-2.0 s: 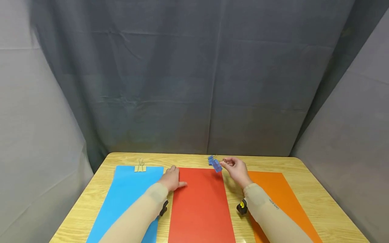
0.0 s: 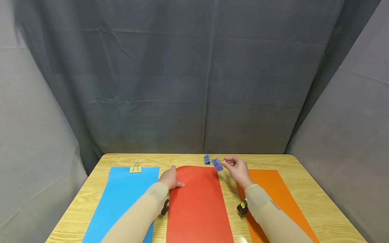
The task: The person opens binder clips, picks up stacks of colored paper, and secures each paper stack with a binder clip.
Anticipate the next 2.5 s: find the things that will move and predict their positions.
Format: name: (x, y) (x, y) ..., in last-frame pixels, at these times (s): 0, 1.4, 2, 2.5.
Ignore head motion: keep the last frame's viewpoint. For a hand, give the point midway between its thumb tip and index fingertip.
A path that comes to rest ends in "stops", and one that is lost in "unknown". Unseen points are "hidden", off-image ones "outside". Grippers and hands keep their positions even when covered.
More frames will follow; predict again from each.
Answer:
right hand: (228, 159) (230, 160) (226, 159) (219, 155)

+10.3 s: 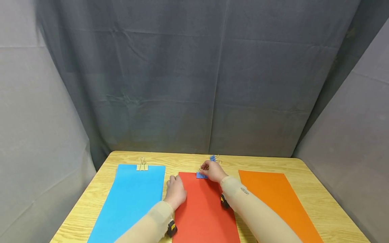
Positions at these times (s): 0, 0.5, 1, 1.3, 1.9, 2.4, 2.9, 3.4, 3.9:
left hand: (190, 183) (199, 194) (199, 193) (200, 192) (200, 190) (200, 189) (201, 189) (206, 199) (206, 201)
right hand: (206, 169) (210, 165) (217, 167) (222, 174) (226, 186) stops

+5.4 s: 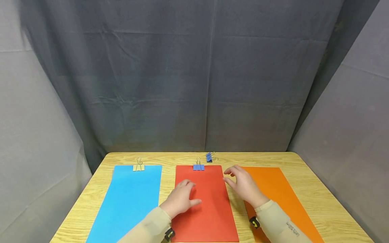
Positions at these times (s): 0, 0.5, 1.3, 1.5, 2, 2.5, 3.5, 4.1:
right hand: (228, 176) (230, 164) (228, 154) (227, 152) (222, 151) stops

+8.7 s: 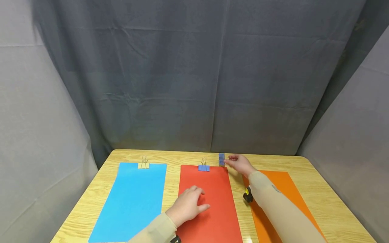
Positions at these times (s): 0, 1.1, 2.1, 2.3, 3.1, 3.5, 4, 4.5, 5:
blue binder clip: (222, 159) (234, 158) (244, 160) (247, 160) (255, 161) (259, 162) (261, 164) (263, 165) (265, 166)
left hand: (212, 199) (216, 198) (233, 200) (242, 205) (262, 214) (262, 208) (260, 211) stops
right hand: (231, 158) (244, 157) (255, 158) (257, 159) (266, 160) (270, 162) (272, 164) (275, 165) (276, 166)

